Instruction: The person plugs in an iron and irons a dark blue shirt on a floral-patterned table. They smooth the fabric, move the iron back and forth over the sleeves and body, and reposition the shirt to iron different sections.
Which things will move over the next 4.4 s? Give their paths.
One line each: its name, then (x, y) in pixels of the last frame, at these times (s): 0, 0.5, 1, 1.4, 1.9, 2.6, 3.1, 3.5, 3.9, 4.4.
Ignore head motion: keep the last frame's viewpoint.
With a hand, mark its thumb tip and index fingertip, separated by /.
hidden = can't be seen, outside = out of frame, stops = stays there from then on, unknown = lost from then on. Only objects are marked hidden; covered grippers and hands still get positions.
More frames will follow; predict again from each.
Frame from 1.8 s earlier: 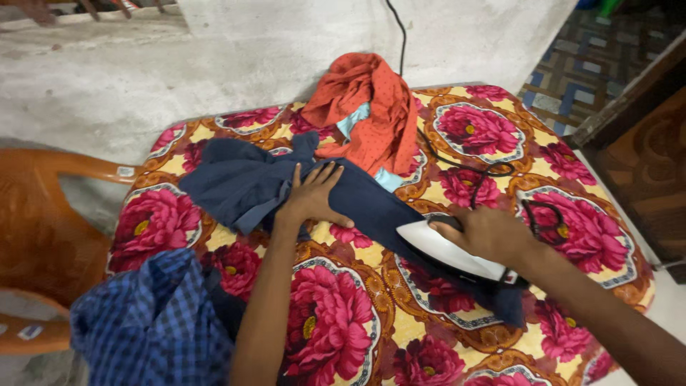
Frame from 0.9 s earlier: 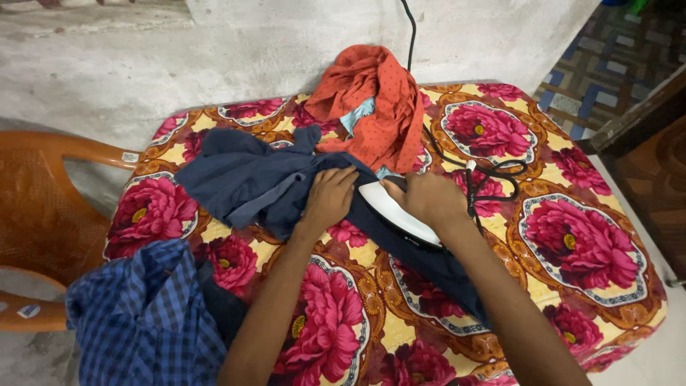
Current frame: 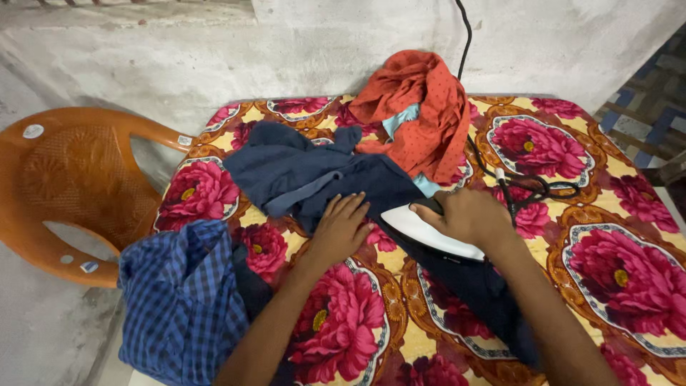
white and black electric iron: (431, 235) (410, 218) (405, 221) (428, 241) (421, 229) (413, 223) (438, 246) (479, 272) (501, 275) (519, 214)
dark blue shirt: (332, 184) (327, 177) (322, 180) (328, 180) (322, 173) (325, 176) (334, 181) (347, 182) (352, 183) (356, 180)
left hand: (370, 225)/(367, 202) (354, 212)/(361, 196) (355, 210)/(358, 190) (358, 212)/(360, 194) (360, 218)/(367, 207) (364, 214)/(367, 207) (367, 213)/(369, 206) (367, 213)/(371, 206) (370, 213)/(373, 204) (405, 252)/(411, 229)
right hand: (416, 210)/(441, 210) (397, 194)/(429, 196) (388, 187)/(421, 196) (411, 201)/(439, 213) (409, 189)/(442, 203) (399, 187)/(430, 197) (418, 207)/(447, 212) (456, 234)/(487, 243) (480, 237)/(502, 243) (538, 191)/(546, 201)

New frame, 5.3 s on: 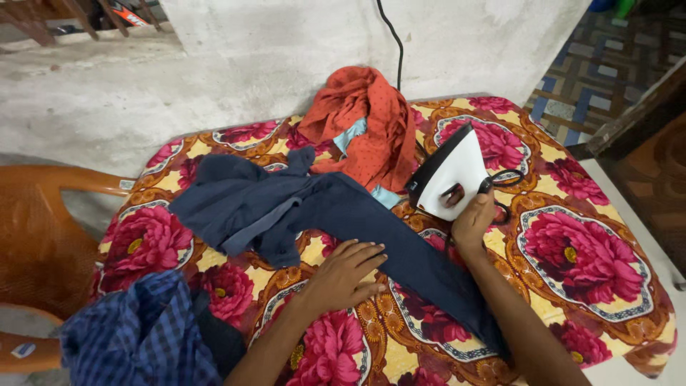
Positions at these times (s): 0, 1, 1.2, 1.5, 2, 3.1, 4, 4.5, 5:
dark blue shirt: (311, 206) (312, 213) (316, 215) (314, 212) (298, 212) (277, 212) (293, 208) (282, 203) (288, 202)
left hand: (383, 291)/(382, 258) (380, 287)/(382, 258) (380, 288)/(381, 259) (383, 290)/(384, 260) (391, 305)/(389, 250) (323, 182)/(318, 175) (356, 270)/(367, 242) (283, 238)/(273, 216) (274, 228)/(259, 217)
right hand: (482, 194)/(468, 179) (494, 300)/(507, 280) (501, 316)/(511, 296) (495, 314)/(500, 298) (391, 265)/(391, 250) (398, 235)/(404, 218) (383, 248)/(406, 216) (377, 246)/(385, 223) (381, 240)/(392, 219)

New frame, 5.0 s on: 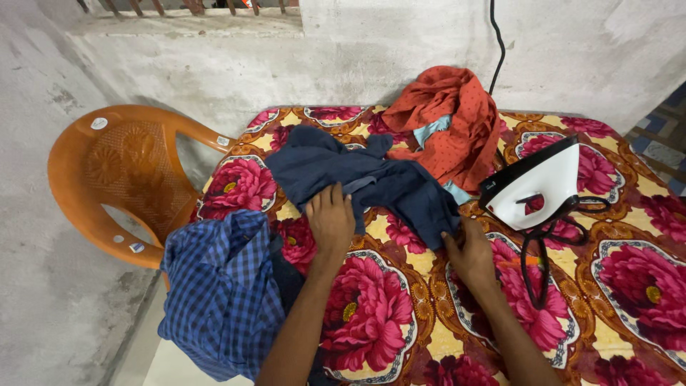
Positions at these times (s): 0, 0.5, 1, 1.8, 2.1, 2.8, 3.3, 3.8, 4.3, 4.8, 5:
dark blue shirt: (362, 178) (373, 185) (366, 201) (380, 201) (382, 202) (364, 221) (367, 231) (367, 227) (366, 236) (379, 234) (375, 232)
left hand: (349, 196)/(339, 183) (373, 210)/(374, 201) (415, 252)/(420, 243) (373, 247)/(373, 238) (357, 236)/(356, 223) (327, 292)/(333, 274) (331, 299)/(338, 284) (322, 303)/(325, 290) (321, 334)/(324, 319) (428, 328)/(423, 316) (449, 308)/(454, 291)
right hand: (445, 234)/(461, 217) (483, 225)/(498, 219) (478, 227)/(497, 213) (473, 240)/(481, 229) (467, 243)/(472, 224) (449, 249)/(446, 230) (479, 275)/(467, 253) (486, 272)/(476, 250) (498, 307)/(478, 279) (487, 292)/(477, 275) (488, 270)/(487, 259)

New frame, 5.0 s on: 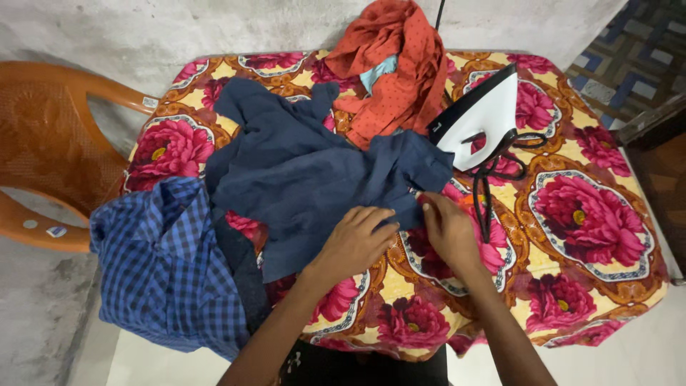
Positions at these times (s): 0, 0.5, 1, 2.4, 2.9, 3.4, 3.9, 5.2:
white and black electric iron: (478, 122) (478, 122) (478, 122) (480, 117) (501, 125) (421, 213) (396, 219) (300, 235)
dark blue shirt: (313, 177) (315, 172) (312, 171) (309, 174) (309, 174) (309, 174) (304, 173) (294, 167)
left hand: (390, 243)/(393, 227) (386, 243)/(393, 230) (382, 243)/(392, 229) (387, 245)/(397, 232) (385, 245)/(394, 232) (350, 252)/(351, 230) (271, 229)/(251, 216) (247, 224)/(238, 209)
right hand: (427, 203)/(426, 193) (410, 188)/(415, 209) (408, 191)/(413, 182) (474, 141)/(507, 129) (504, 155)/(526, 145) (416, 210)/(437, 184) (388, 218)/(405, 192) (281, 237)/(309, 218)

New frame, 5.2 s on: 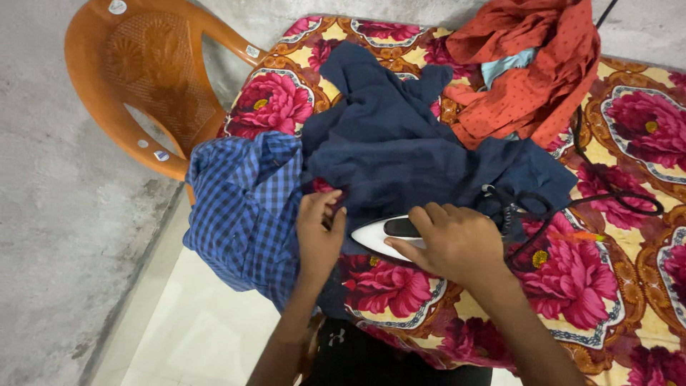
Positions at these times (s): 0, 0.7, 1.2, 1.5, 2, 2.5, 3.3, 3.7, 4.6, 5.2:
white and black electric iron: (407, 241) (401, 248) (491, 272) (531, 284) (491, 270) (399, 249) (441, 262) (516, 271) (499, 268) (410, 242)
dark blue shirt: (405, 161) (402, 164) (407, 171) (409, 173) (403, 171) (396, 165) (413, 171) (419, 171) (408, 170) (403, 159)
left hand: (344, 211)/(339, 193) (341, 208)/(338, 201) (383, 242)/(379, 227) (382, 240)/(377, 226) (349, 213)/(341, 201) (337, 207)/(333, 199) (375, 226)/(366, 206) (391, 246)/(388, 229) (380, 235)/(379, 224) (350, 208)/(352, 204)
right hand: (389, 240)/(426, 228) (377, 243)/(414, 232) (472, 248)/(515, 250) (516, 250)/(561, 258) (479, 253)/(525, 253) (385, 244)/(423, 237) (422, 249)/(460, 239) (500, 244)/(543, 242) (488, 256)/(530, 245) (393, 243)/(427, 227)

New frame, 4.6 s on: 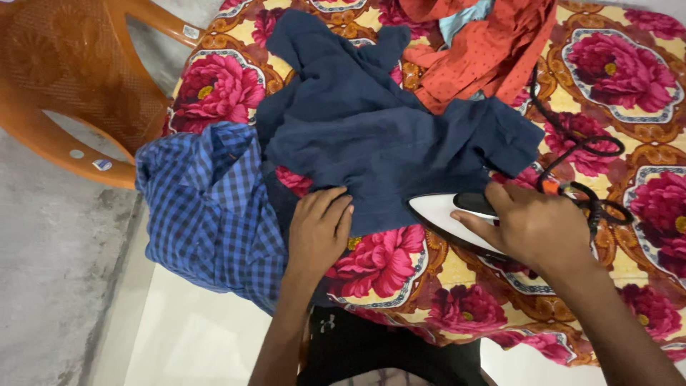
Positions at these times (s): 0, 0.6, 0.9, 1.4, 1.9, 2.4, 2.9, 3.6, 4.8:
white and black electric iron: (469, 224) (379, 213) (360, 219) (392, 221) (480, 224) (486, 222) (429, 214) (365, 225) (502, 218)
left hand: (350, 210)/(348, 199) (315, 187)/(317, 182) (304, 188)/(316, 184) (325, 194)/(327, 191) (353, 211)/(343, 200) (343, 209)/(339, 197) (328, 201)/(330, 191) (313, 192)/(326, 192) (340, 200)/(335, 195)
right hand: (458, 214)/(497, 197) (363, 216)/(394, 195) (337, 224)/(367, 199) (377, 220)/(408, 197) (463, 206)/(503, 194) (477, 210)/(515, 194) (417, 210)/(457, 198) (339, 226)/(371, 205) (489, 202)/(533, 196)

